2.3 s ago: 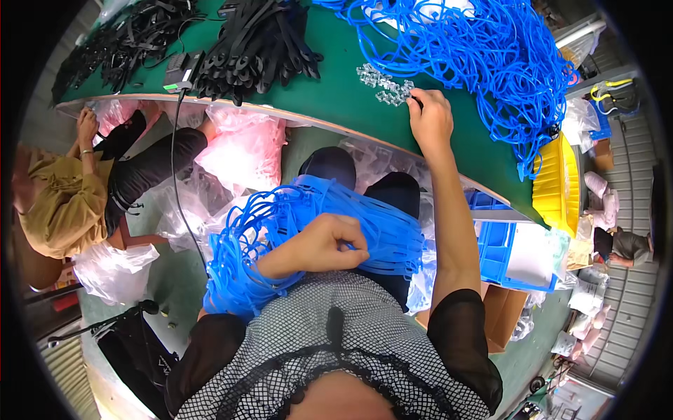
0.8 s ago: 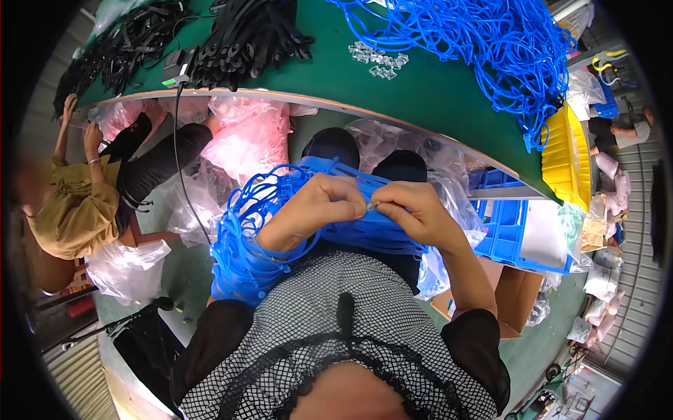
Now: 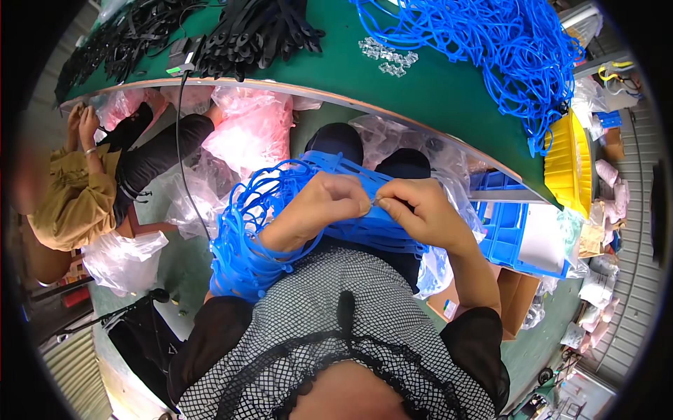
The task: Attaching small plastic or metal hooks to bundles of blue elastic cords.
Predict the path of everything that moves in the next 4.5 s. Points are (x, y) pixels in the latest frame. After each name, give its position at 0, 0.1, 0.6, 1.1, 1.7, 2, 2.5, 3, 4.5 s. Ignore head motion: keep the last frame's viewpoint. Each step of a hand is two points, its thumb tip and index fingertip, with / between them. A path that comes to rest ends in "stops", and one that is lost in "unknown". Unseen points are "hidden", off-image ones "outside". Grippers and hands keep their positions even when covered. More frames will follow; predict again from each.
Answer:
small clear plastic buckle: (373, 203) (373, 202) (375, 202) (376, 198) (376, 205) (373, 191) (368, 176) (364, 174) (365, 197)
flat translucent blue strap: (369, 208) (369, 207) (373, 206) (374, 202) (374, 207) (372, 197) (366, 183) (363, 179) (371, 194)
left hand: (361, 208)/(365, 212) (361, 207)/(363, 213) (369, 208)/(370, 209) (372, 205)/(382, 192) (365, 213)/(371, 194) (364, 196)/(368, 185) (355, 181)/(363, 171) (357, 178)/(361, 174) (357, 204)/(360, 204)
right hand: (385, 204)/(382, 198) (384, 206)/(382, 201) (386, 205)/(381, 200) (383, 204)/(388, 200) (384, 209)/(385, 209) (380, 200)/(380, 194) (374, 182)/(378, 177) (372, 177)/(375, 172) (371, 193)/(375, 199)

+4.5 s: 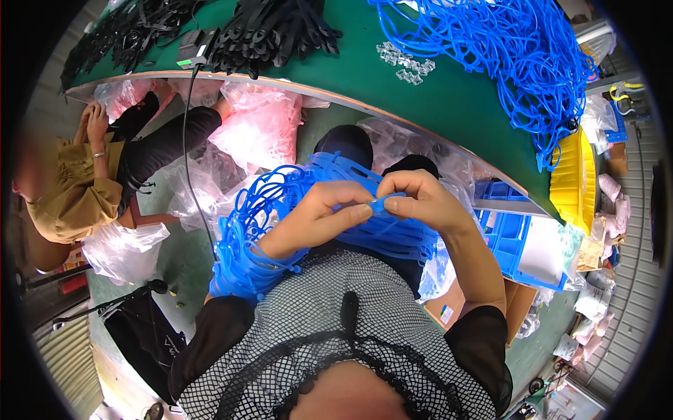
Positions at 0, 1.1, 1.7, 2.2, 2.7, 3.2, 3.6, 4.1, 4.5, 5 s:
flat translucent blue strap: (383, 204) (418, 192) (405, 199) (334, 154) (373, 174) (384, 184) (388, 182) (395, 191) (416, 195) (418, 198)
blue plastic goggle frame: hidden (439, 142) (504, 177) (388, 172) (408, 184) (399, 189) (397, 187) (418, 205) (442, 197) (438, 208)
left hand: (369, 214)/(372, 213) (355, 199)/(366, 204) (310, 136)/(322, 125) (344, 142)/(362, 151) (378, 167)/(388, 158) (376, 188)/(392, 165) (386, 182)/(388, 169) (380, 172)/(391, 183) (402, 186)/(397, 204) (396, 192)/(382, 203)
right hand: (384, 203)/(386, 209) (504, 177)/(479, 159) (553, 233)/(537, 216) (426, 211)/(438, 175) (395, 215)/(420, 167) (378, 218)/(403, 169) (380, 205)/(400, 166) (402, 210)/(411, 184) (425, 213)/(433, 183) (427, 219)/(429, 199)

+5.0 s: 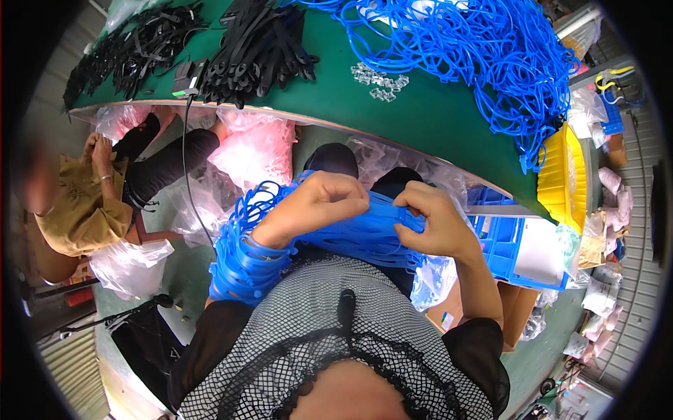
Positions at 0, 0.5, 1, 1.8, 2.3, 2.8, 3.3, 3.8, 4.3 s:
small clear plastic buckle: hidden hidden hidden hidden hidden hidden (370, 102) (401, 161) (404, 204)
flat translucent blue strap: (389, 210) (388, 205) (394, 204) (392, 199) (392, 198) (389, 194) (381, 194) (385, 195) (400, 211)
blue plastic goggle frame: (411, 218) hidden hidden hidden hidden hidden hidden hidden (402, 178)
left hand: (365, 206)/(355, 217) (372, 205)/(363, 211) (384, 175)/(378, 196) (388, 170)/(383, 169) (374, 102)/(375, 92) (365, 106)/(366, 97) (361, 103)/(363, 96) (393, 161)/(399, 154) (397, 204)/(404, 196)
right hand: (401, 230)/(402, 210) (401, 216)/(403, 214) (414, 214)/(415, 217) (415, 210)/(414, 210) (409, 207)/(411, 208) (401, 207)/(404, 205) (396, 210)/(399, 208) (404, 202)/(410, 201) (411, 213)/(418, 211)

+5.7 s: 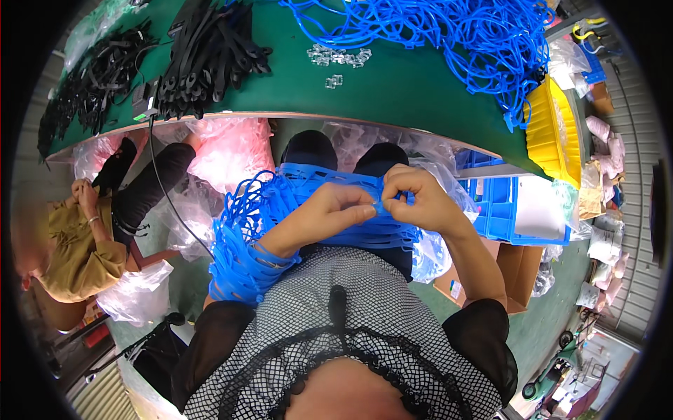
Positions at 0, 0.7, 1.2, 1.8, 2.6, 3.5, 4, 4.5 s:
small clear plastic buckle: (379, 208) (379, 208) (375, 199) (367, 191) (365, 195) (363, 223) (372, 200) hidden
flat translucent blue strap: (379, 210) (378, 210) (378, 202) (373, 194) (371, 199) (359, 226) (372, 204) (342, 172)
blue plastic goggle frame: hidden (369, 163) hidden hidden hidden hidden hidden (315, 127)
left hand: (374, 215)/(376, 214) (370, 205)/(371, 217) (367, 200)/(370, 211) (358, 195)/(361, 193) (354, 201)/(361, 198) (356, 209)/(357, 219) (362, 200)/(363, 191) (331, 161)/(340, 144)
right hand: (392, 208)/(392, 207) (392, 210)/(393, 202) (378, 212)/(377, 193) (371, 202)/(369, 184) (371, 211)/(368, 189) (378, 223)/(370, 212) (381, 202)/(374, 191) (337, 211)/(334, 186)

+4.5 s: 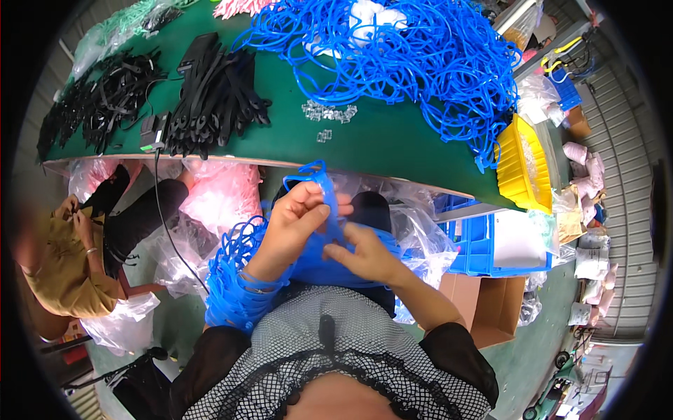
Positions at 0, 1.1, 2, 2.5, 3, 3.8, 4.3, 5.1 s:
blue plastic goggle frame: hidden hidden hidden hidden hidden (306, 184) (334, 221) (372, 257)
tangled pile of blue plastic frames: (415, 58) (398, 29) (401, 39) (397, 41) (398, 40) (415, 95) stops
left hand: (322, 205)/(330, 191) (384, 277)/(395, 268) (352, 205)/(360, 198) (347, 205)/(355, 200) unknown
right hand: (327, 250)/(324, 228) (344, 101)/(339, 91) (414, 128)/(406, 113) (404, 142)/(395, 128) (395, 110)/(392, 107) (374, 223)/(371, 219) (388, 254)/(391, 243) (394, 263)/(396, 256)

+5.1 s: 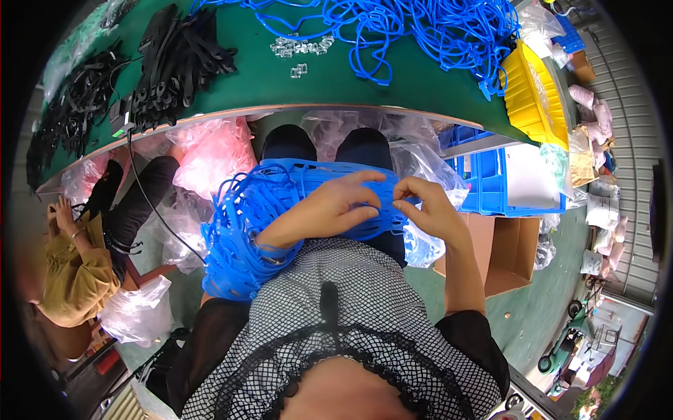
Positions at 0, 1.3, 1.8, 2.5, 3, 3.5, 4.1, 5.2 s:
blue plastic goggle frame: (370, 199) (334, 202) (334, 205) (321, 196) hidden hidden hidden hidden
flat translucent blue strap: (391, 196) (344, 195) (341, 196) (340, 172) (326, 174) (326, 185) (326, 191) (336, 197)
left hand: (373, 215)/(375, 206) (321, 192)/(332, 189) (323, 192)/(335, 191) (324, 178)/(328, 172) (305, 178)/(312, 180) (304, 196)/(299, 199) (304, 202)/(293, 205) (323, 206)/(323, 206)
right hand: (398, 205)/(400, 196) (358, 191)/(354, 202) (352, 189)/(349, 199) (353, 173)/(360, 170) (346, 164)/(345, 172) (345, 156)/(334, 165) (337, 174)/(330, 174) (311, 73)/(308, 63)

